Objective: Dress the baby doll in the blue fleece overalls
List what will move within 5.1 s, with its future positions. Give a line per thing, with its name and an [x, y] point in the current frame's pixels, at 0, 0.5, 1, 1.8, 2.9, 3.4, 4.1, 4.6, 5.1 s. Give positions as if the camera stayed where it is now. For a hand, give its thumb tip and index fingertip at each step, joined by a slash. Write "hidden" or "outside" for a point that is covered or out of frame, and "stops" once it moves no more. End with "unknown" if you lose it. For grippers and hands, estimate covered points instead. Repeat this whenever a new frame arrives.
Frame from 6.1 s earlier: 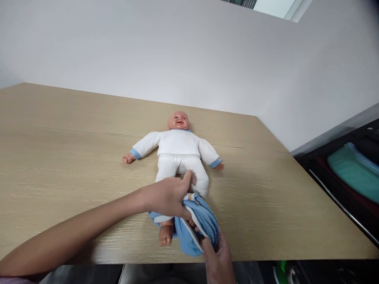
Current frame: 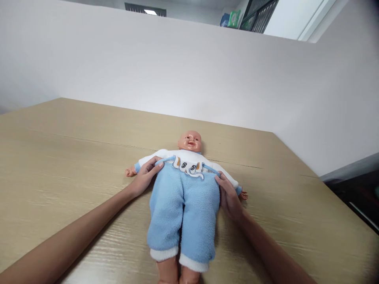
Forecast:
blue fleece overalls: [184, 207] [183, 203] [181, 200] [180, 201] [180, 200] [180, 198] [180, 198] [181, 201] [181, 201]
left hand: [165, 163]/[164, 168] [160, 156]/[160, 158] [156, 158]/[158, 160] [146, 157]/[150, 156] [172, 145]/[169, 149] [180, 142]/[176, 145] [175, 148]/[172, 150] [149, 172]/[155, 158] [172, 157]/[173, 146]
right hand: [214, 177]/[212, 177] [190, 144]/[193, 151] [148, 152]/[146, 151] [165, 155]/[157, 154] [182, 151]/[184, 152] [184, 149]/[186, 151] [184, 149]/[187, 151] [186, 159]/[194, 160] [226, 187]/[229, 176]

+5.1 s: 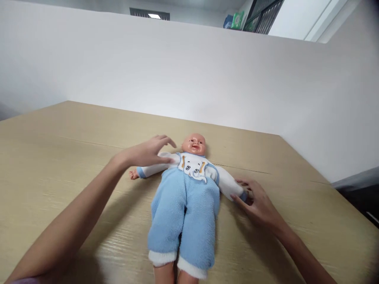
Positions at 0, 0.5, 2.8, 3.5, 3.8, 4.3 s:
left hand: [176, 163]/[176, 150] [221, 177]/[218, 171] [203, 160]/[205, 155] [209, 163]/[208, 160] [196, 166]/[196, 161] [170, 173]/[168, 176]
right hand: [231, 193]/[234, 181] [241, 187]/[243, 176] [211, 158]/[209, 165] [240, 189]/[242, 180] [236, 194]/[234, 187] [216, 183]/[218, 189]

